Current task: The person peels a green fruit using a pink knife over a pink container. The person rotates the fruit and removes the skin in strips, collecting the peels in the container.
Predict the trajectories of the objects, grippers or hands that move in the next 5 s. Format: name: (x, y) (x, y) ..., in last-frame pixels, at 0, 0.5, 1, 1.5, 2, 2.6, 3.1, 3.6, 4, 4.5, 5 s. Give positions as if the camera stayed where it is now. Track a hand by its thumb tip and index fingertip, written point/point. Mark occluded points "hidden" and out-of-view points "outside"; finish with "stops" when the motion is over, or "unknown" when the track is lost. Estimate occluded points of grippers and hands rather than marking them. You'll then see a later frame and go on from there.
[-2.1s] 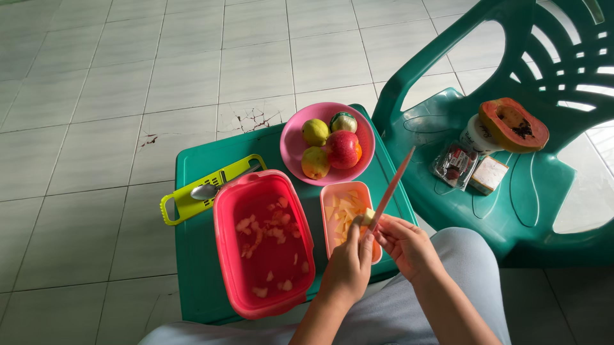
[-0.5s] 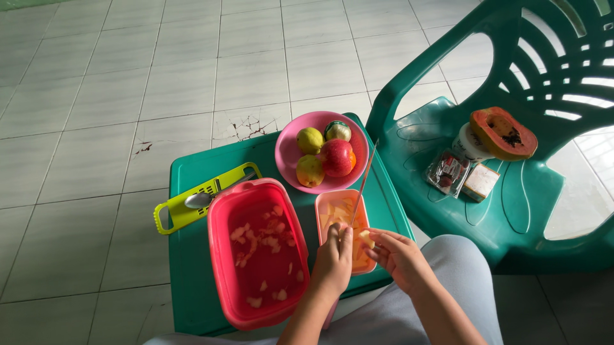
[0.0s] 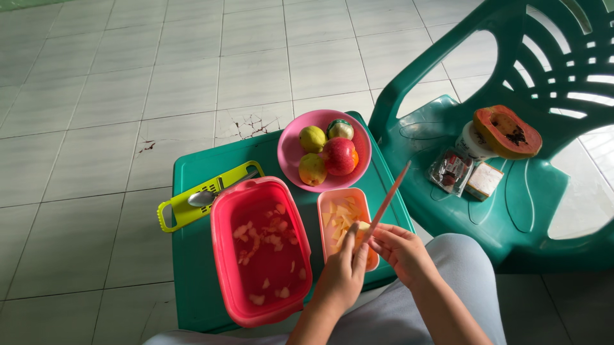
pink knife: (374, 222) (372, 220) (368, 218) (341, 230) (303, 241) (307, 240) (307, 229) (312, 235) (308, 236) (330, 249) (383, 261)
large yellow-green fruit: (312, 169) (312, 169) (312, 169) (312, 169) (312, 169) (312, 169) (301, 172) (332, 184) (369, 225) (352, 251) (360, 252)
cut red apple: (339, 155) (339, 155) (339, 155) (339, 155) (339, 155) (339, 155) (333, 158) (304, 165) stops
left hand: (363, 246)/(355, 224) (362, 242)/(353, 221) (361, 238)/(355, 227) (336, 229)/(345, 222) (292, 247)/(307, 233) (300, 255)/(309, 234) (303, 255)/(310, 236) (305, 258)/(311, 236) (303, 255)/(310, 231) (323, 259)/(325, 234) (370, 291)/(347, 242)
right hand: (380, 229)/(372, 227) (380, 230)/(371, 230) (377, 231)/(368, 231) (378, 231)/(371, 224) (358, 250)/(345, 224) (330, 199)/(316, 186) (307, 185)/(298, 174) (365, 187)/(339, 183) (396, 222)/(357, 221) (383, 233)/(349, 238) (391, 227)/(359, 235)

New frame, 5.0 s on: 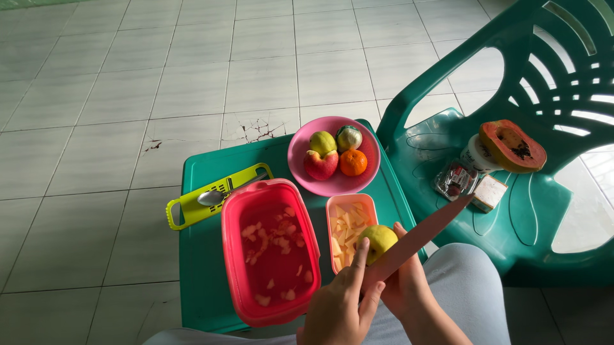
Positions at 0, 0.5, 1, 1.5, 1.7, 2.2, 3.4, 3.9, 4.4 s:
pink knife: (393, 259) (390, 251) (382, 242) (369, 240) (363, 235) (299, 253) (341, 215) (346, 222) (292, 244)
large yellow-green fruit: (378, 245) (376, 240) (369, 243) (364, 248) (362, 249) (381, 243) (418, 210) (379, 233) (373, 236)
large red-pink plastic tub: (271, 252) (271, 252) (271, 252) (271, 252) (271, 252) (271, 252) (301, 241) (306, 245) (306, 245)
small peach plastic container: (355, 236) (355, 236) (355, 236) (355, 236) (355, 236) (355, 236) (387, 222) (395, 221) (395, 221)
left hand: (380, 288)/(358, 239) (381, 277)/(360, 234) (375, 272)/(358, 233) (364, 268)/(353, 238) (355, 260)/(352, 238) (292, 244)/(306, 278) (340, 205)/(350, 221) (339, 240)/(327, 219) (292, 257)/(287, 259)
right hand: (401, 227)/(368, 234) (397, 222)/(371, 228) (394, 224)/(366, 229) (382, 230)/(360, 235) (380, 229)/(357, 235) (398, 226)/(375, 231) (437, 194)/(409, 199) (399, 214)/(371, 217) (393, 216)/(367, 223)

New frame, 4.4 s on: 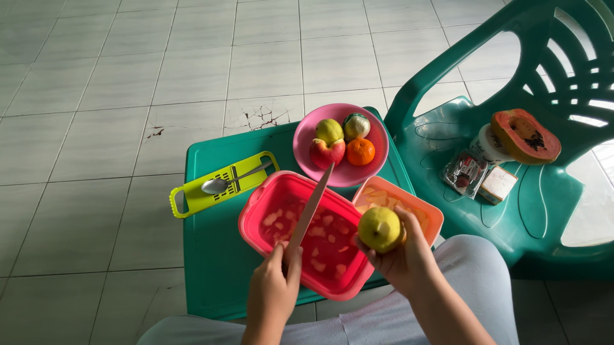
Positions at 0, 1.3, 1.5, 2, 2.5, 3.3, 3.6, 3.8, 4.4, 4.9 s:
pink knife: (297, 237) (263, 229) (275, 228) (271, 227) (270, 226) (272, 227) (273, 226) (272, 226) (309, 233) (371, 240)
large yellow-green fruit: (380, 229) (318, 227) (322, 228) (319, 236) (319, 239) (315, 237) (329, 221) (326, 218) (336, 238) (356, 230)
left hand: (298, 250)/(292, 251) (266, 247)/(280, 245) (276, 241)/(282, 253) (273, 241)/(279, 247) (273, 242)/(279, 247) (275, 242)/(278, 241) (273, 241)/(275, 237) (274, 243)/(281, 244) (305, 247)/(295, 227) (364, 270)/(339, 229)
right hand: (400, 209)/(373, 216) (303, 233)/(314, 219) (307, 223)/(312, 217) (318, 218)/(316, 209) (315, 259)/(321, 217) (301, 255)/(313, 219) (320, 216)/(328, 197) (310, 238)/(323, 200) (354, 220)/(330, 221) (381, 216)/(351, 219)

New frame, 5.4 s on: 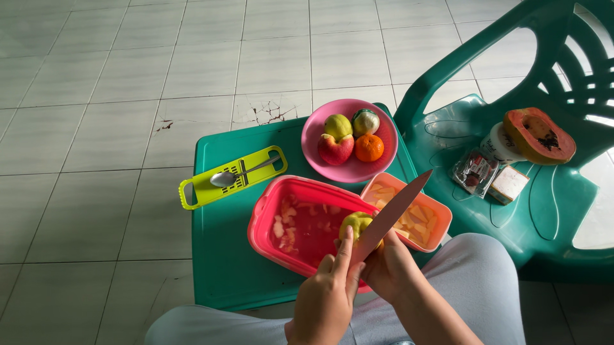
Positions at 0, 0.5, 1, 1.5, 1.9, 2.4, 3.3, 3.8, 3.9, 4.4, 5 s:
pink knife: (371, 237) (368, 236) (364, 232) (362, 228) (360, 223) (333, 225) (381, 229) (381, 227) stops
large yellow-green fruit: (361, 233) (360, 235) (360, 232) (360, 233) (359, 235) (371, 230) (372, 225) (376, 227) stops
left hand: (361, 266)/(345, 227) (354, 267)/(348, 230) (352, 260)/(345, 219) (352, 256)/(346, 217) (351, 247)/(348, 220) (322, 236)/(331, 232) (373, 259)/(354, 218) (373, 258)/(363, 220) (374, 258)/(367, 222) (372, 257)/(361, 214) (368, 253)/(357, 212)
right hand: (380, 216)/(350, 225) (378, 216)/(354, 222) (375, 209)/(351, 218) (375, 212)/(351, 218) (372, 214)/(353, 219) (389, 209)/(360, 218) (427, 206)/(375, 194) (414, 206)/(379, 200) (415, 205)/(380, 200) (414, 206)/(381, 202) (407, 204)/(379, 200)

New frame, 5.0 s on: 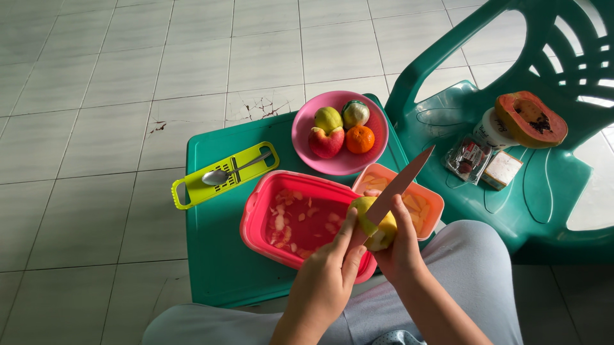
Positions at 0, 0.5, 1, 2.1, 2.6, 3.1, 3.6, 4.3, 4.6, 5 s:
pink knife: (372, 218) (366, 212) (351, 202) (339, 201) (338, 203) (326, 212) (338, 206) (314, 212) (309, 208) (367, 220)
large yellow-green fruit: (372, 222) (371, 222) (361, 217) (357, 212) (356, 210) (370, 203) (361, 213) (365, 207) (366, 207) (359, 207)
left hand: (360, 248)/(348, 208) (357, 243)/(348, 204) (342, 225)/(343, 197) (333, 215)/(335, 190) (331, 210)/(335, 189) (320, 219)/(317, 204) (336, 227)/(332, 197) (322, 234)/(318, 198) (314, 225)/(289, 197) (362, 246)/(342, 206)
right hand: (398, 197)/(370, 195) (392, 195)/(368, 193) (367, 190)/(349, 188) (362, 186)/(344, 185) (362, 192)/(346, 185) (390, 183)/(364, 183) (384, 197)/(359, 189) (386, 200)/(367, 186) (387, 200)/(371, 183) (405, 191)/(363, 186)

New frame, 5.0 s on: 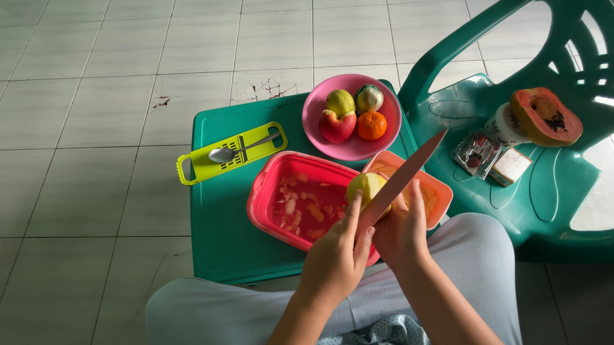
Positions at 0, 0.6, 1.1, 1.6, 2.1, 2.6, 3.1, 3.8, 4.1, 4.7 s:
large yellow-green fruit: (368, 195) (370, 194) (370, 196) (371, 199) (373, 203) (373, 204) (376, 206) (379, 209) stops
left hand: (371, 232)/(353, 191) (369, 233)/(364, 195) (368, 231)/(353, 189) (368, 232)/(361, 195) (367, 228)/(358, 188) (369, 230)/(359, 191) (369, 229)/(367, 196) stops
right hand: (416, 180)/(373, 173) (417, 180)/(377, 175) (412, 181)/(375, 180) (407, 181)/(374, 181) (408, 182)/(375, 182) (408, 184)/(377, 181) (407, 183)/(378, 181) (407, 183)/(380, 181) (403, 183)/(378, 182) (398, 185)/(377, 183)

